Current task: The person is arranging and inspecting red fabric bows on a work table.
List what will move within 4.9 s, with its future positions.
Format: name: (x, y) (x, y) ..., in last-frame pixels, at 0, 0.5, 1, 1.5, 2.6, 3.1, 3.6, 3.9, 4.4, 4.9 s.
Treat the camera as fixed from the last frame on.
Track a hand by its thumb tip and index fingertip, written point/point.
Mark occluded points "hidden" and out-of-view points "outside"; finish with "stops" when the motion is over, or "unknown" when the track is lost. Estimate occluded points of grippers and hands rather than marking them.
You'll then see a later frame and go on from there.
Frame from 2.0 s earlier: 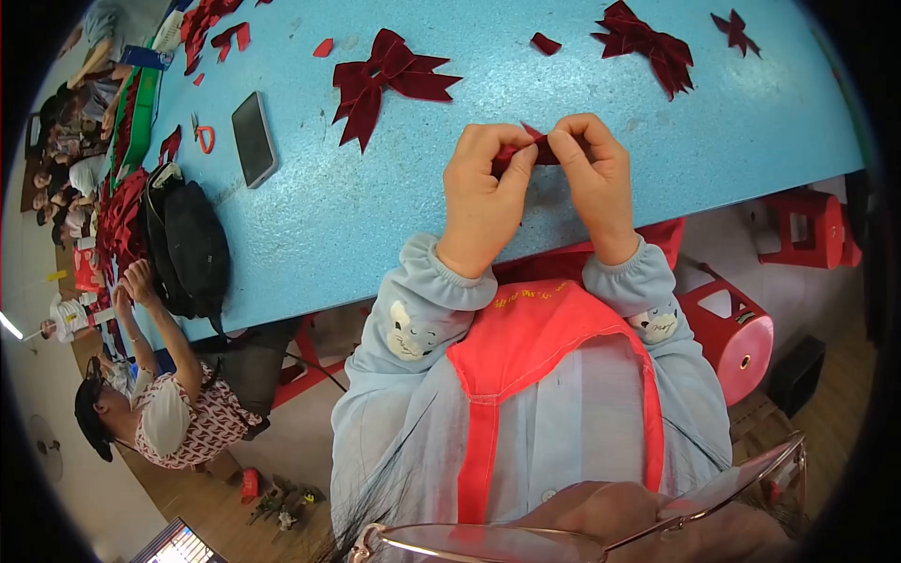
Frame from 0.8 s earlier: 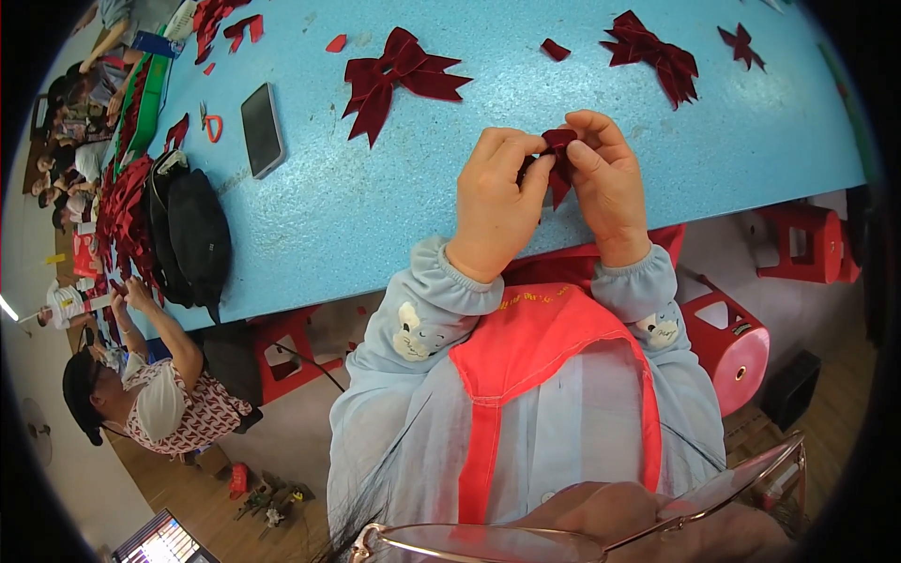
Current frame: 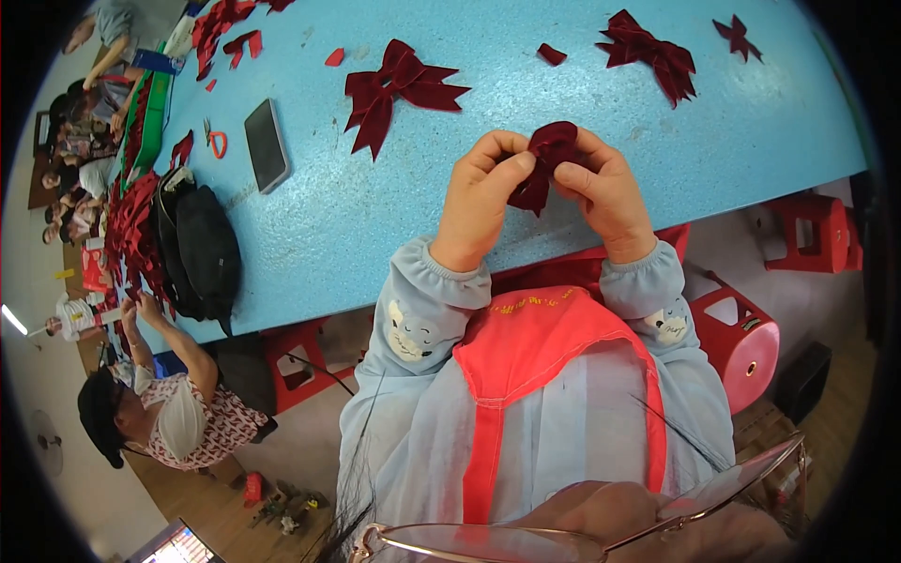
dark red velvet ribbon bow: (543, 162) (537, 165) (540, 175) (544, 167) (563, 182) (565, 175) (582, 160) (582, 169) (600, 191) (597, 208)
left hand: (533, 159)/(539, 154) (532, 170)/(523, 148) (533, 182)/(529, 165) (529, 167)/(527, 162) (561, 197)/(553, 181) (565, 190)/(558, 174) (577, 170)/(578, 159) (562, 172)/(562, 166) (579, 192)/(585, 162) (574, 222)/(601, 220)
right hand: (565, 161)/(554, 132) (552, 168)/(548, 148) (558, 194)/(556, 171) (551, 170)/(546, 144) (587, 190)/(585, 176) (590, 181)/(597, 167) (598, 159)/(601, 143) (598, 166)/(598, 151) (602, 180)/(608, 172) (617, 179)/(626, 177)

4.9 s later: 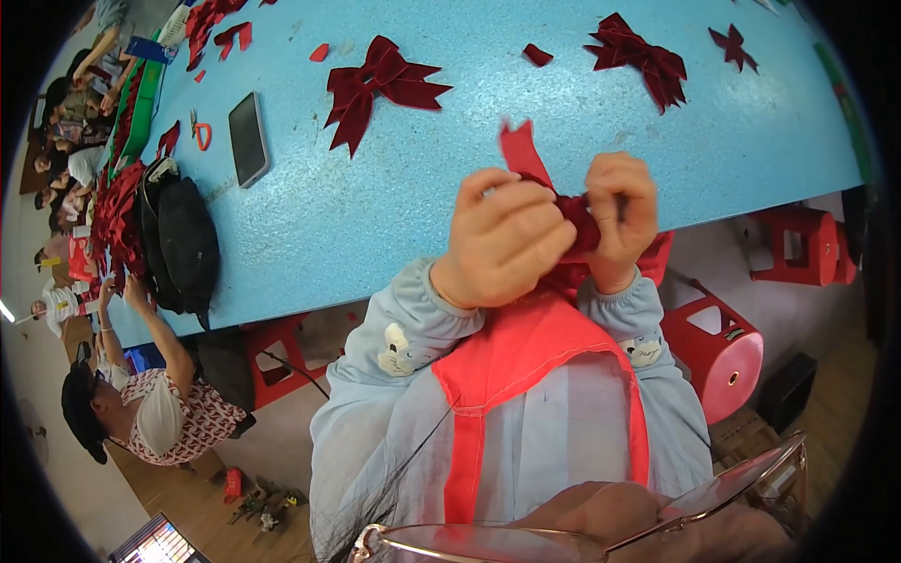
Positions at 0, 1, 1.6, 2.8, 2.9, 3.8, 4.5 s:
dark red velvet ribbon bow: (567, 214) (499, 185) (460, 172) (485, 195) (484, 193) (484, 195) (494, 175)
left hand: (543, 229)/(570, 228) (486, 220)/(482, 204) (453, 202)/(450, 194) (485, 213)/(482, 199) (484, 214)/(481, 200) (476, 209)/(479, 198) (481, 202)/(479, 184)
right hand: (592, 185)/(600, 182) (531, 214)/(530, 208) (476, 190)/(478, 186) (498, 203)/(500, 185) (499, 201)/(499, 185) (508, 189)/(509, 165) (489, 197)/(492, 195)

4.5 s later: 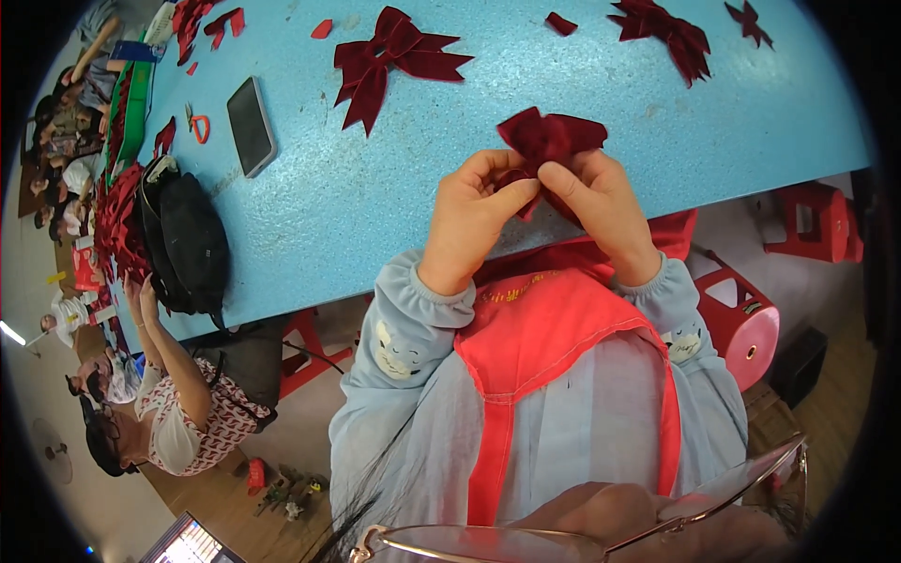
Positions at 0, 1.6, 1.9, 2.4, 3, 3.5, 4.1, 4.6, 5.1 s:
dark red velvet ribbon bow: (546, 152) (551, 174) (568, 125) (615, 93) (574, 87) (548, 85) (578, 95) (621, 93) (632, 108)
left hand: (535, 182)/(528, 161) (518, 170)/(531, 125) (550, 149)/(550, 121) (572, 141)/(577, 114) (570, 102)/(579, 111) (524, 86)/(550, 93) (581, 87)/(596, 103) (638, 93)/(642, 109) (655, 114)/(651, 116)
right hand: (544, 176)/(544, 173) (595, 164)/(572, 167) (664, 134)/(639, 115) (653, 93)/(636, 84) (638, 92)/(624, 92) (634, 126)/(627, 103) (636, 102)/(619, 65) (669, 83)/(653, 63) (666, 86)/(653, 64)

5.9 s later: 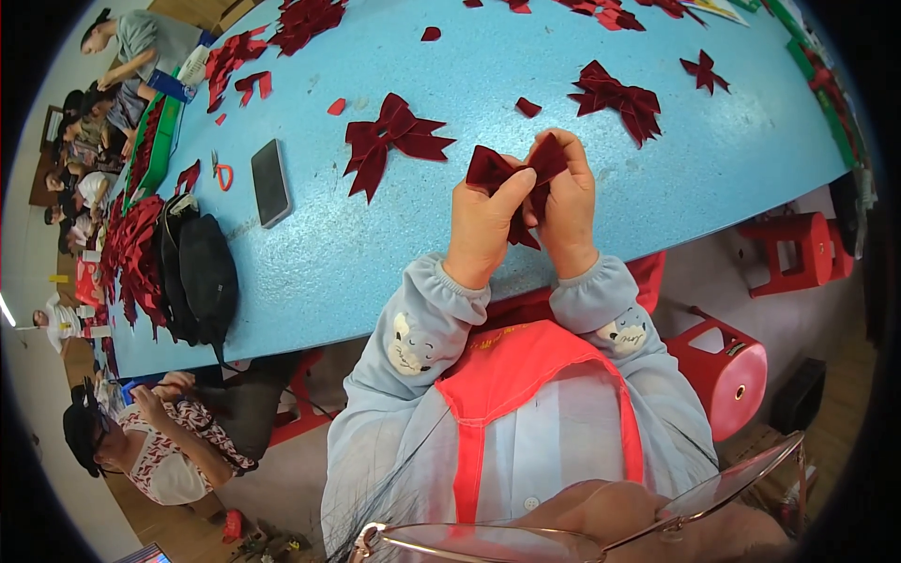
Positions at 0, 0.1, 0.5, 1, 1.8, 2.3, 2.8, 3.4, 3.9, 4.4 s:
dark red velvet ribbon bow: (521, 175) (515, 175) (531, 164) (529, 166) (512, 191) (509, 198) (520, 186) (510, 169) (503, 186) (521, 179)
left hand: (531, 174)/(529, 168) (526, 175)/(522, 168) (503, 177)/(504, 152) (494, 178)/(498, 163) (480, 187)/(489, 163) (495, 192)/(500, 168) (503, 183)/(515, 161) (486, 162)/(499, 158) (488, 169)/(500, 172) (491, 159)/(502, 163)
right hand: (556, 151)/(546, 146) (537, 152)/(527, 155) (558, 132)/(546, 143) (555, 135)/(542, 143) (531, 164)/(517, 159) (530, 161)/(527, 162) (534, 152)/(524, 142) (529, 151)/(520, 150) (517, 166)/(511, 160) (549, 153)/(537, 152)

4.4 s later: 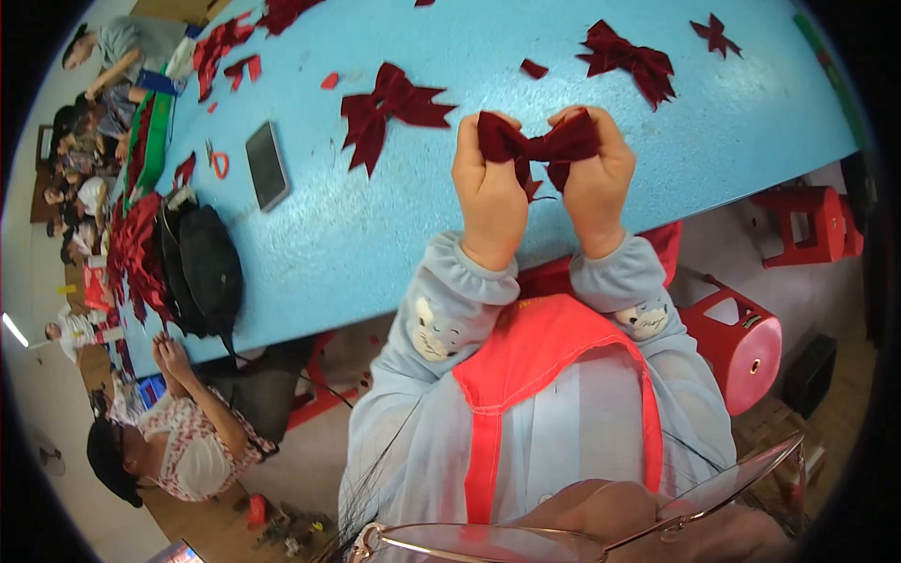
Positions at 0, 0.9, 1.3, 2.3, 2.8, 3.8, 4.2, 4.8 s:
dark red velvet ribbon bow: (536, 148) (545, 143) (552, 125) (554, 157) (580, 140) (560, 140) (553, 136) (563, 132)
left hand: (500, 126)/(513, 131) (512, 130)/(512, 132) (510, 111)/(511, 117) (519, 124)/(538, 137) (545, 121)/(559, 126) (524, 120)/(535, 129) (522, 140)/(537, 121) (532, 122)/(543, 118)
right hand: (567, 117)/(553, 117) (597, 122)/(585, 106) (599, 105)/(586, 94) (588, 116)/(584, 108) (620, 103)/(593, 135) (595, 101)/(581, 117) (578, 112)/(568, 128) (601, 107)/(577, 114)

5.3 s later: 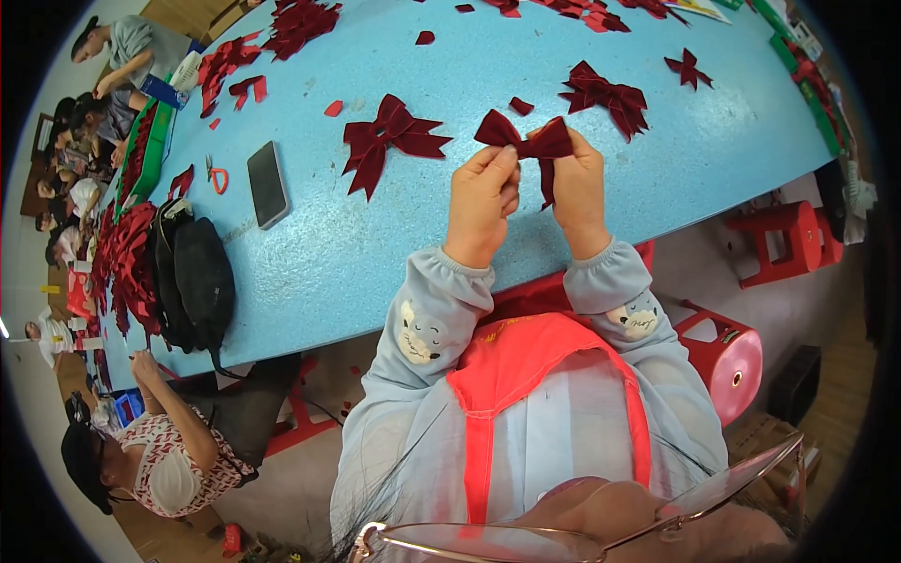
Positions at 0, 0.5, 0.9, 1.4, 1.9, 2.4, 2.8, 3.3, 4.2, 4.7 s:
dark red velvet ribbon bow: (524, 148) (521, 143) (521, 140) (524, 135) (506, 173) (503, 147) (508, 150) (533, 128) (537, 134) (544, 142)
left hand: (512, 152)/(520, 162) (512, 146)/(517, 157) (511, 149)/(520, 154) (471, 185)/(463, 157) (486, 191)/(492, 208) (502, 176)/(503, 158) (503, 180)/(509, 156) (516, 116)/(503, 113) (540, 128)/(536, 127) (548, 137)/(541, 134)
right hand: (548, 137)/(535, 133) (546, 144)/(534, 131) (547, 125)/(534, 124) (550, 125)/(537, 123) (540, 171)/(528, 158) (547, 172)/(547, 157) (544, 179)/(549, 166) (552, 127)/(557, 123) (562, 123)/(556, 123) (567, 124)/(563, 125)

